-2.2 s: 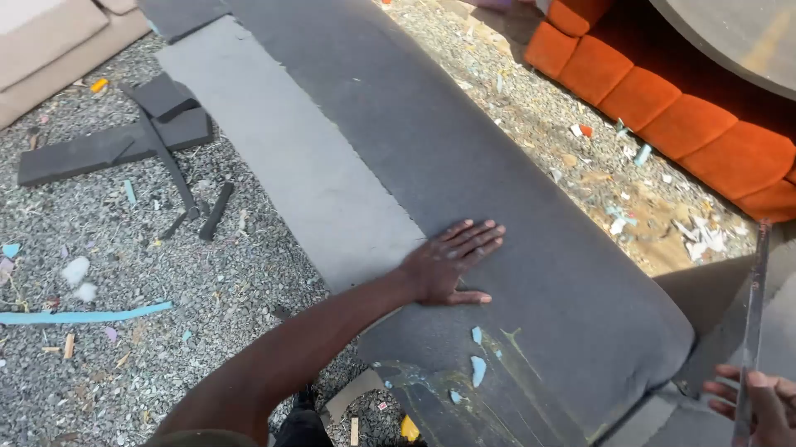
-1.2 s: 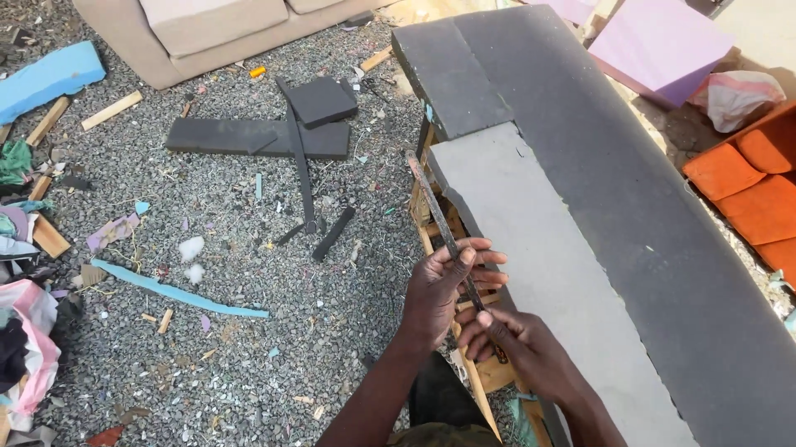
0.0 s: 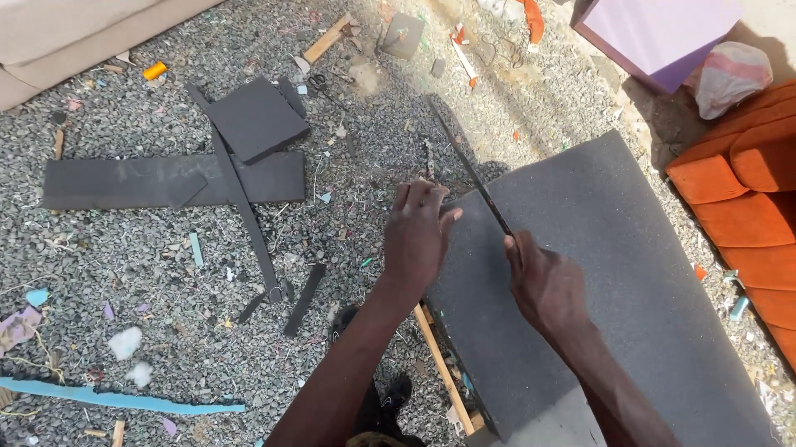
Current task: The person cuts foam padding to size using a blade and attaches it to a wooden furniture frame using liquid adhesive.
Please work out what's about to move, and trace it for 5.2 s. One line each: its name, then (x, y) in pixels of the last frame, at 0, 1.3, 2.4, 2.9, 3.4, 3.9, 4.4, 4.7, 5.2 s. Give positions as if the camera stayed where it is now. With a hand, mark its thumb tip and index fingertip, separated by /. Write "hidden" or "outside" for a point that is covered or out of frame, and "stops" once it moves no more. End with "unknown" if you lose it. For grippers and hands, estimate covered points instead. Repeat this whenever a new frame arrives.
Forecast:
long metal blade: (473, 171) (455, 192) (532, 286) (511, 275) (503, 277) (540, 326) (555, 343) (541, 331) (556, 361)
dark grey rectangular foam piece: (491, 317) (485, 295) (492, 319) (491, 322) (479, 321) (478, 321) (486, 323) (476, 313) (469, 306)
left hand: (457, 209)/(443, 196) (474, 254)/(444, 208) (456, 253)/(429, 216) (447, 261)/(419, 231) (452, 262)/(418, 231) (448, 260)/(416, 229) (491, 343)/(442, 336) (510, 383)/(469, 379) (501, 381)/(472, 386)
right hand: (509, 241)/(519, 258) (500, 235)/(516, 243) (560, 305)/(569, 320) (535, 292)/(537, 296) (523, 299)/(540, 321) (558, 351)/(573, 371) (581, 379)/(590, 386) (556, 349)/(562, 349) (579, 392)/(583, 389)

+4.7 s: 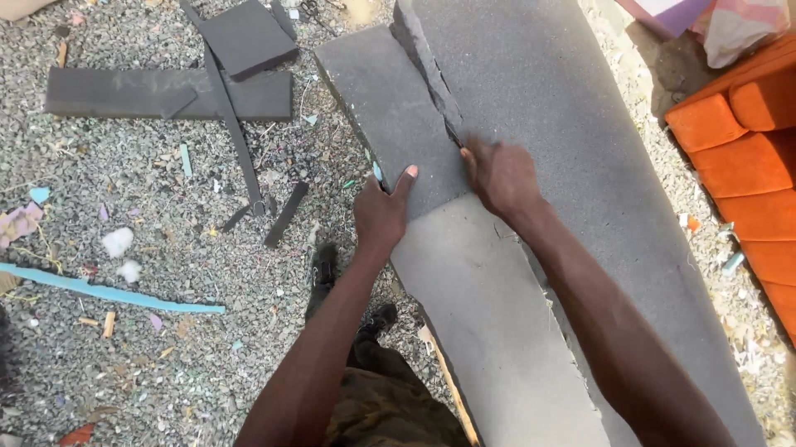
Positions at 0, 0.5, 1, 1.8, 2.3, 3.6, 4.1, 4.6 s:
long metal blade: (453, 137) (465, 165) (463, 181) (480, 220) (485, 221) (380, 1) (402, 47) (416, 89)
dark grey rectangular foam piece: (392, 118) (381, 115) (383, 121) (390, 123) (392, 125) (361, 77) (357, 74) (352, 83)
left hand: (413, 170)/(387, 190) (407, 174)/(390, 199) (395, 190)/(394, 206) (397, 191)/(390, 205) (393, 192)/(385, 211) (361, 54)/(347, 79) (360, 53)/(354, 71) (356, 57)/(348, 72)
right hand: (464, 150)/(475, 161) (482, 189)/(492, 197) (480, 211)/(491, 224) (496, 258)/(507, 264) (509, 265)/(520, 277) (406, 47)/(416, 60) (412, 60)/(420, 71) (427, 105)/(436, 117)

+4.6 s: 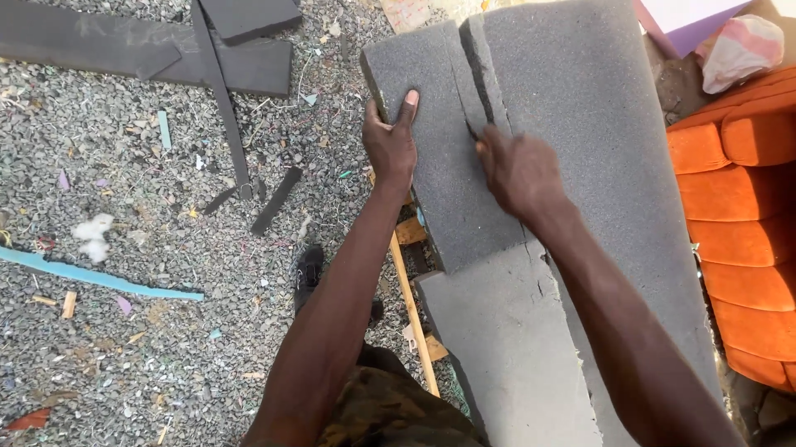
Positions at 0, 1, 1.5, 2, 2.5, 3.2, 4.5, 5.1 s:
long metal blade: (471, 127) (520, 249) (533, 280) (478, 220) (510, 268) (548, 354) (554, 394) outside
dark grey rectangular foam piece: (442, 151) (434, 155) (402, 154) (327, 227) stops
long light grey foam strip with dark end: (504, 366) (504, 366) (504, 366) (514, 376) (511, 384) (512, 393) (507, 434) outside
left hand: (420, 92)/(402, 102) (406, 95)/(392, 102) (374, 110)/(360, 125) (480, 268)/(447, 267) (462, 274)/(439, 270) (450, 273)/(422, 265) (423, 275)/(402, 278) (522, 411)/(478, 380)
right hand: (483, 147)/(489, 159) (539, 275)/(548, 276) (571, 316)/(564, 304) (526, 264)/(525, 257) (522, 284)/(528, 286) (572, 394)/(581, 395) (575, 420)/(571, 414) outside

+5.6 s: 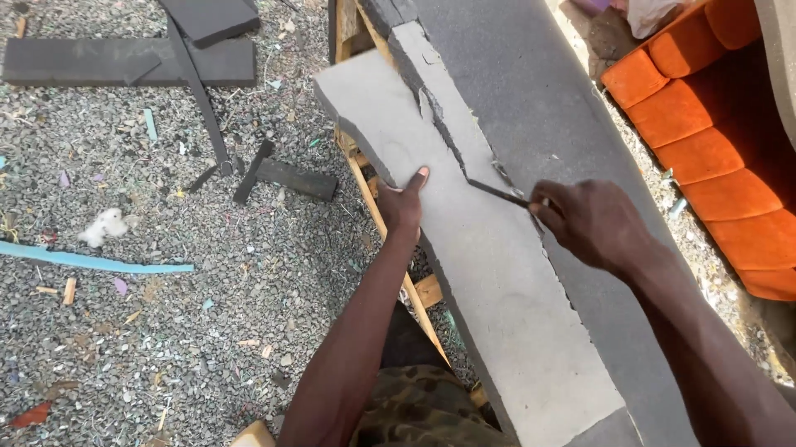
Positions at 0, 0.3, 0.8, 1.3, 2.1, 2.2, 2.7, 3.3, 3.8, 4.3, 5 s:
long metal blade: (498, 192) (472, 186) (487, 217) (501, 251) (548, 316) (525, 296) (542, 327) (553, 343) (590, 411) outside outside
long light grey foam strip with dark end: (479, 279) (491, 287) (484, 292) (477, 305) (495, 325) (495, 323) (500, 336) (491, 340) (524, 376) (536, 385) (533, 422)
left hand: (426, 170)/(398, 176) (429, 173)/(387, 182) (418, 177)/(394, 184) (414, 184)/(391, 199) (406, 230)/(412, 249) (449, 240)/(421, 261) (473, 281)/(450, 289) (459, 289)/(434, 294) (541, 380)/(479, 364) (554, 414)/(495, 392) outside/(511, 428)
right hand: (538, 209)/(535, 205) (485, 197)/(484, 191) (500, 237)/(508, 237) (518, 271)/(523, 270) (573, 341)/(580, 343) (541, 314)/(544, 312) (558, 350)/(564, 354) (566, 366)/(572, 369) outside outside outside

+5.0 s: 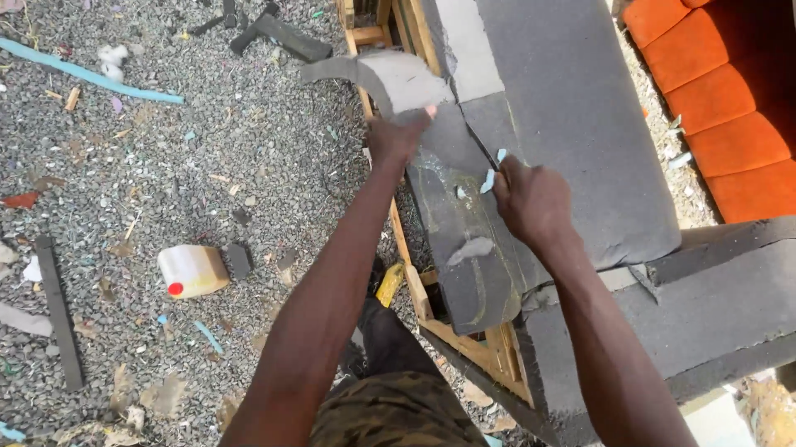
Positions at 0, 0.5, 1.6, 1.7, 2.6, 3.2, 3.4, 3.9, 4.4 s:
long metal blade: (481, 147) (488, 176) (506, 253) (495, 236) (522, 317) (509, 315) (472, 331) (404, 192) (424, 35)
long light grey foam strip with dark end: (404, 87) (405, 101) (414, 158) (419, 168) (414, 198) (372, 192) (341, 184) (168, 125) (106, 112)
left hand: (431, 112)/(393, 123) (435, 149)/(400, 161) (439, 183)/(409, 198) (469, 221)/(426, 230) (453, 241)/(420, 234) (396, 244)/(354, 235) (357, 250)/(309, 227) (225, 181)/(148, 179) (305, 105)/(286, 106)
right hand: (500, 180)/(504, 184) (500, 214)/(507, 217) (515, 290)/(528, 297) (504, 264)/(514, 265) (537, 359)/(538, 354) (523, 363)/(526, 370) (494, 380)/(496, 384) (434, 235)/(432, 240) (440, 22)/(435, 48)

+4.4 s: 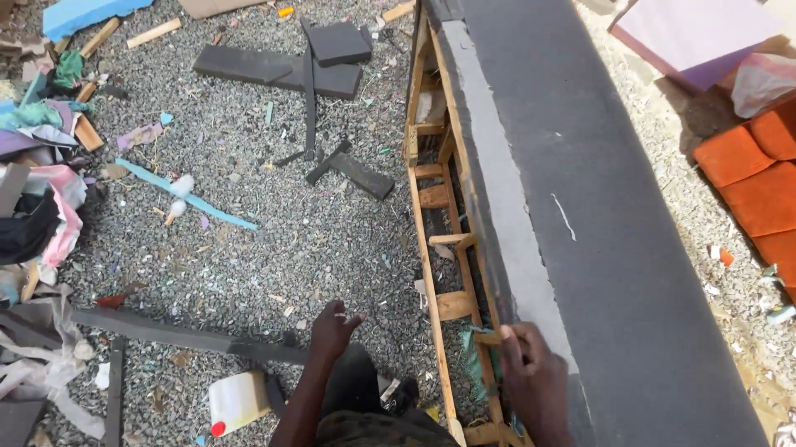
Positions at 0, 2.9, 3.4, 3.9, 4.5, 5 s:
long metal blade: (488, 286) hidden (568, 192) stops
yellow plastic glue bottle: hidden outside (404, 349) (323, 50) outside (455, 23)
left hand: (363, 315)/(345, 306) outside (386, 331)/(394, 311) (315, 50)/(335, 62) outside/(384, 18) outside
right hand: (507, 329)/(501, 344) outside (367, 366)/(398, 376) (317, 110)/(342, 118) outside/(406, 5) outside

